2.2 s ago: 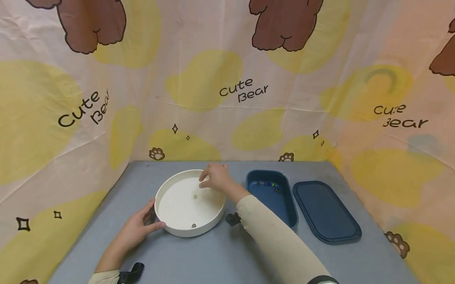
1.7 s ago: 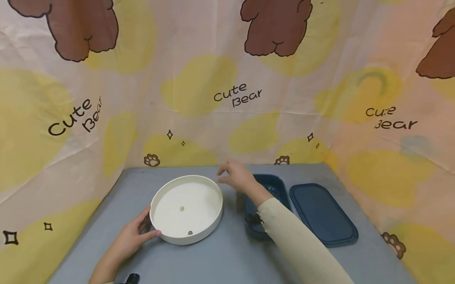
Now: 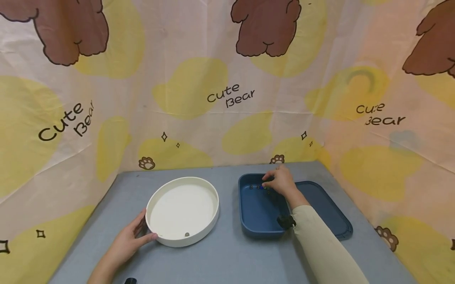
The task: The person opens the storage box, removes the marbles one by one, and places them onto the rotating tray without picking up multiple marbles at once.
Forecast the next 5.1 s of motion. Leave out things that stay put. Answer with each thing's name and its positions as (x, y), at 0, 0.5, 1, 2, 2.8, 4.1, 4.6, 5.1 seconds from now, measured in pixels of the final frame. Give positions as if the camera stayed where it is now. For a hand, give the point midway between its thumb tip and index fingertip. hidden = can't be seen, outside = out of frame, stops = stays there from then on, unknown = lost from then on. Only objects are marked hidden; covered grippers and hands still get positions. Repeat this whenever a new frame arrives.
yellow-green glass marble: (265, 188) (265, 188) (265, 188) (266, 185) (262, 177) (216, 182) (197, 188) (186, 191)
right hand: (261, 183) (262, 186) (262, 188) (263, 183) (259, 179) (212, 183) (195, 188) (184, 192)

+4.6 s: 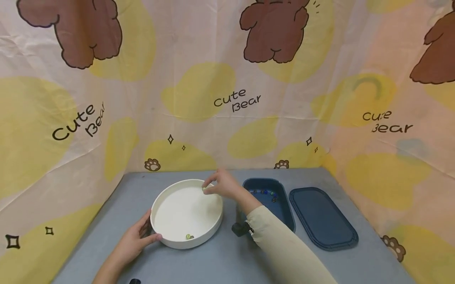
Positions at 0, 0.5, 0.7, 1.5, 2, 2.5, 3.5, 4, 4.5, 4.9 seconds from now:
yellow-green glass marble: (204, 189) (194, 195) (194, 199) (192, 233) stops
right hand: (201, 191) (190, 194) (187, 198) (203, 190) (239, 177) (258, 179) (267, 190) stops

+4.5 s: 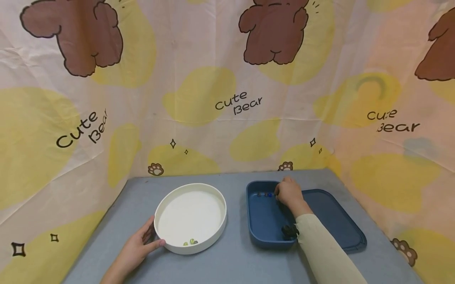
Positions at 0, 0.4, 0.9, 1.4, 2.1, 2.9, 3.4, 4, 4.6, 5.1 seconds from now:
pale green glass marble: (275, 195) (274, 194) (275, 186) (274, 182) (256, 178) (224, 186) (209, 189) (195, 195) (187, 226) (187, 226)
right hand: (275, 197) (272, 195) (273, 188) (271, 183) (252, 179) (221, 185) (207, 190) (193, 195) (187, 196) (213, 182)

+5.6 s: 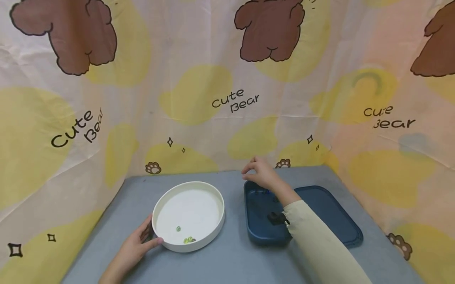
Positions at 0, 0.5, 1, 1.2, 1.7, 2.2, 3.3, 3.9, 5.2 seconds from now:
blue glass marble: hidden hidden (271, 192) (271, 192) (271, 192) (271, 192) (268, 191) (269, 182) (232, 187)
right hand: (240, 176) (258, 176) (266, 178) (266, 179) (268, 185) (267, 189) (265, 193) (266, 184) (229, 189)

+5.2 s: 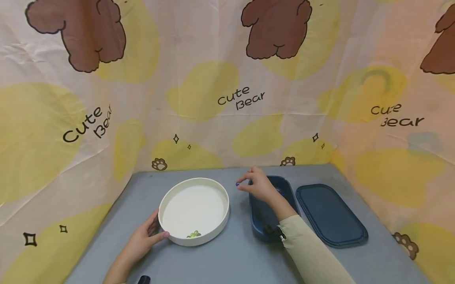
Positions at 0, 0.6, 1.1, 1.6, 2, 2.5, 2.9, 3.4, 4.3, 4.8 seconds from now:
blue glass marble: (237, 184) (216, 185) (200, 188) (189, 190) (189, 194) (193, 221) stops
right hand: (234, 186) (213, 187) (197, 192) (185, 195) (184, 198) (194, 191) (216, 187) (244, 180) (275, 188) (278, 194)

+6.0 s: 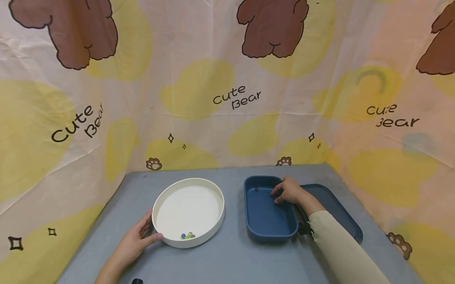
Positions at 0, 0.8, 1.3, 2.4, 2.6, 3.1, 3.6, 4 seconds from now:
reddish glass marble: (275, 198) (274, 198) (277, 189) (281, 180) (277, 179) (263, 179) (248, 179) (231, 178)
right hand: (272, 200) (272, 200) (274, 190) (278, 181) (274, 180) (260, 179) (244, 179) (227, 179)

